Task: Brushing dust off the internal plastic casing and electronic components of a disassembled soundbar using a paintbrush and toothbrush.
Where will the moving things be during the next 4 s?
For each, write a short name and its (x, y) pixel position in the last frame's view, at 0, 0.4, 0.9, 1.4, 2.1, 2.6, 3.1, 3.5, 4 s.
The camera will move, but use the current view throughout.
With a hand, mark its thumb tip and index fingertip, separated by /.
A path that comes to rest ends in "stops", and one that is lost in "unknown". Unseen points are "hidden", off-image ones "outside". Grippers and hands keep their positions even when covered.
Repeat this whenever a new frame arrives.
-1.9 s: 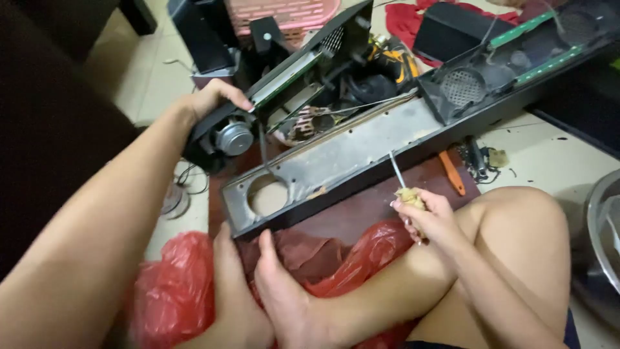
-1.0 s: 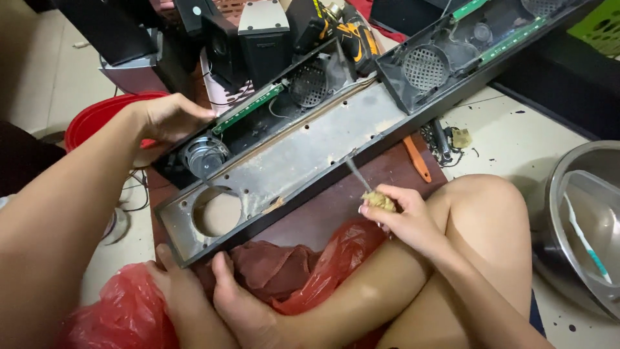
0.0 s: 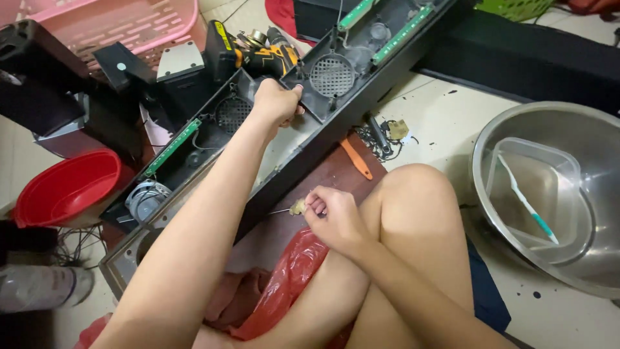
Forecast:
black plastic panel with two grilles and green circuit strips: (376, 37) (363, 12) outside outside (292, 17) (250, 13) (219, 39) (248, 47) (288, 37)
orange-handled paintbrush: (353, 155) (353, 155) (353, 155) (353, 155) (341, 140) (356, 132) (380, 115) (288, 152) (388, 112)
left hand: (298, 89)/(297, 107) (271, 38)/(278, 46) (250, 24)/(254, 35) (221, 39)/(230, 46) (211, 70)/(225, 90) (184, 72)/(200, 88) (152, 90)/(168, 107) (176, 105)/(192, 120) (225, 74)/(233, 88)
right hand: (311, 210)/(309, 209) (314, 218)/(310, 217) (315, 219)/(311, 218) (316, 223)/(313, 221) (348, 165)/(357, 137) (366, 135)/(368, 144) (424, 99)/(416, 103) (315, 130)/(304, 133) (412, 97)/(410, 100)

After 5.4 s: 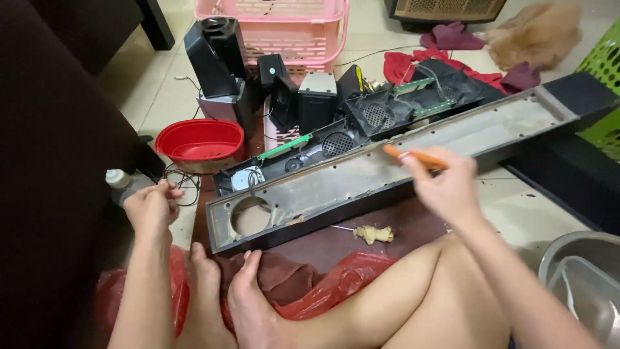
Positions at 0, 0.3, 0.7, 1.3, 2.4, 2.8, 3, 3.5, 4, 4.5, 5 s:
orange-handled paintbrush: (407, 156) (546, 110) (538, 127) (544, 116) (370, 188) (398, 154) (414, 144) (242, 191) (372, 160) (318, 180) (231, 234)
left hand: (161, 181)/(171, 187) (171, 180)/(182, 183) (187, 177)/(194, 181) (216, 189)/(219, 193) (197, 208)/(199, 205) (196, 222)/(195, 219) (204, 222)/(203, 219) (184, 234)/(186, 230) (199, 221)/(210, 223) (194, 223)/(210, 228) (178, 225)/(189, 230)
right hand: (403, 160)/(406, 156) (546, 116)/(551, 110) (549, 122)/(558, 133) (544, 118)/(546, 120) (362, 182)/(366, 190) (383, 155)/(393, 166) (395, 149)/(410, 162) (237, 194)/(258, 205) (360, 155)/(370, 178) (315, 177)/(320, 186) (229, 230)/(231, 228)

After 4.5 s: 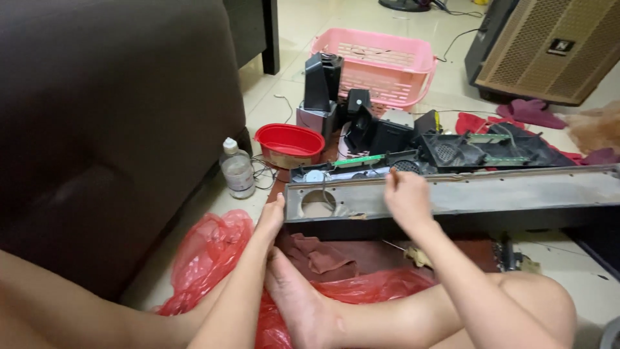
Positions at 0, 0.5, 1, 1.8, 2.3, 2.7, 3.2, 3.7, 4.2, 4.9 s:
orange-handled paintbrush: (393, 177) (333, 186) (440, 174) (387, 167) (328, 171) (345, 164) (307, 174) (318, 169) (306, 177) (329, 172)
left hand: (282, 193)/(286, 205) (264, 195)/(266, 205) (260, 196)/(264, 206) (284, 189)/(287, 199) (284, 192)/(286, 195) (284, 187)/(286, 191) (252, 185)/(260, 201) (247, 189)/(262, 205) (245, 186)/(259, 203) (244, 194)/(252, 203)
right hand: (389, 177)/(390, 187) (325, 190)/(324, 190) (434, 183)/(444, 192) (380, 169)/(385, 183) (327, 177)/(333, 186) (333, 165)/(343, 179) (300, 180)/(295, 172) (311, 178)/(312, 175) (296, 188)/(294, 182) (320, 183)/(325, 179)

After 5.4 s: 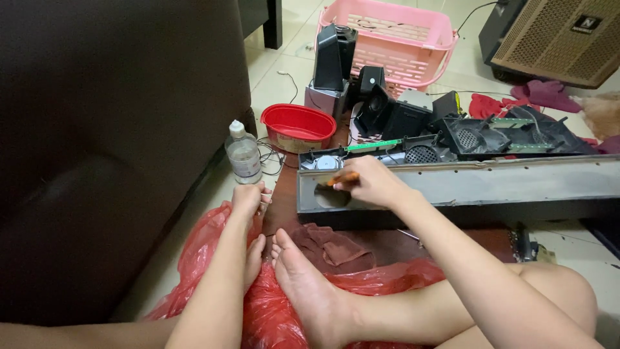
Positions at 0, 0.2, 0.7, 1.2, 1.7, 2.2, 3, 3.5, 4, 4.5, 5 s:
orange-handled paintbrush: (341, 180) (331, 170) (370, 171) (454, 179) (511, 176) (483, 152) (458, 146) (470, 147) (482, 150) (467, 145) (456, 145)
white and teal toothbrush: outside outside outside outside outside outside (559, 167) outside outside outside outside
left hand: (259, 183)/(267, 192) (268, 186)/(275, 195) (259, 169)/(270, 177) (430, 192)/(441, 188) (490, 190)/(492, 181) (473, 169)/(464, 166) (451, 161)/(445, 154) (462, 164)/(454, 159) (472, 164)/(464, 160) (456, 160)/(449, 155) (446, 161)/(438, 154)
right hand: (338, 189)/(336, 181) (327, 178)/(325, 173) (362, 178)/(361, 173) (442, 184)/(434, 190) outside outside (561, 215)/(556, 212) outside outside outside outside

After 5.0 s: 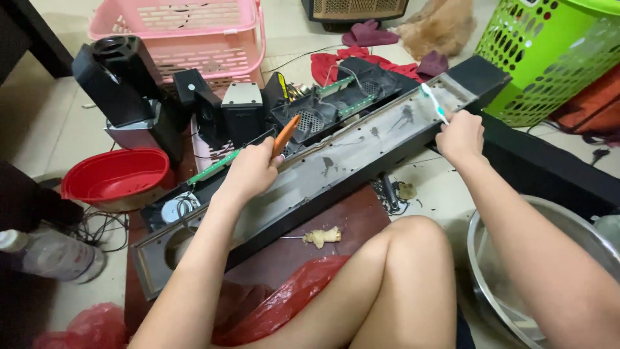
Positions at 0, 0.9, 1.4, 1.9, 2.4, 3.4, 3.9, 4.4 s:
orange-handled paintbrush: (283, 139) (298, 137) (318, 147) (248, 134) (191, 157) (332, 146) (390, 127) (365, 149)
white and teal toothbrush: (436, 105) (563, 247) (532, 293) (511, 217) (254, 229) hidden hidden hidden
left hand: (280, 161)/(272, 155) (291, 156)/(283, 151) (310, 167)/(302, 163) (250, 152)/(247, 153) (202, 176)/(200, 178) (327, 165)/(323, 159) (293, 165)/(289, 145) (245, 161)/(243, 163)
right hand: (442, 131)/(441, 121) (579, 279)/(582, 274) (547, 320)/(545, 312) (526, 249)/(529, 236) (290, 233)/(288, 237) (454, 212)/(461, 202) (399, 120)/(400, 131) (358, 151)/(357, 149)

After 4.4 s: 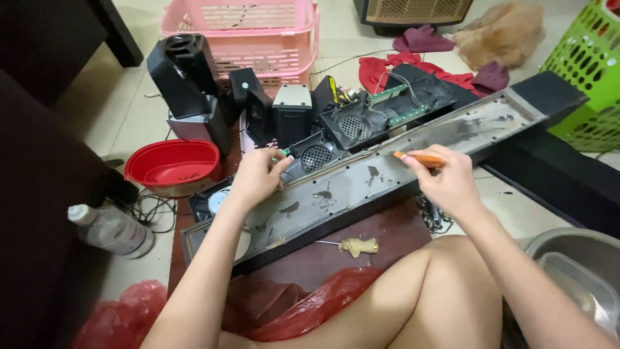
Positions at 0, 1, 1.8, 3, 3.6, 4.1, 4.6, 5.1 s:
orange-handled paintbrush: (415, 159) (388, 172) (222, 246) (316, 195) (197, 260) (185, 246) (182, 266) (241, 241)
left hand: (290, 162)/(287, 163) (247, 174)/(244, 174) (184, 198)/(183, 199) (151, 214)/(163, 238) (119, 248)/(143, 265) (120, 248)/(143, 263) (124, 249)/(145, 262) (137, 238)/(125, 243)
right hand: (406, 160)/(406, 158) (383, 172)/(385, 181) (207, 251)/(223, 263) (305, 196)/(310, 193) (198, 270)/(193, 265) (183, 256)/(179, 249) (179, 283)/(187, 282) (234, 246)/(236, 245)

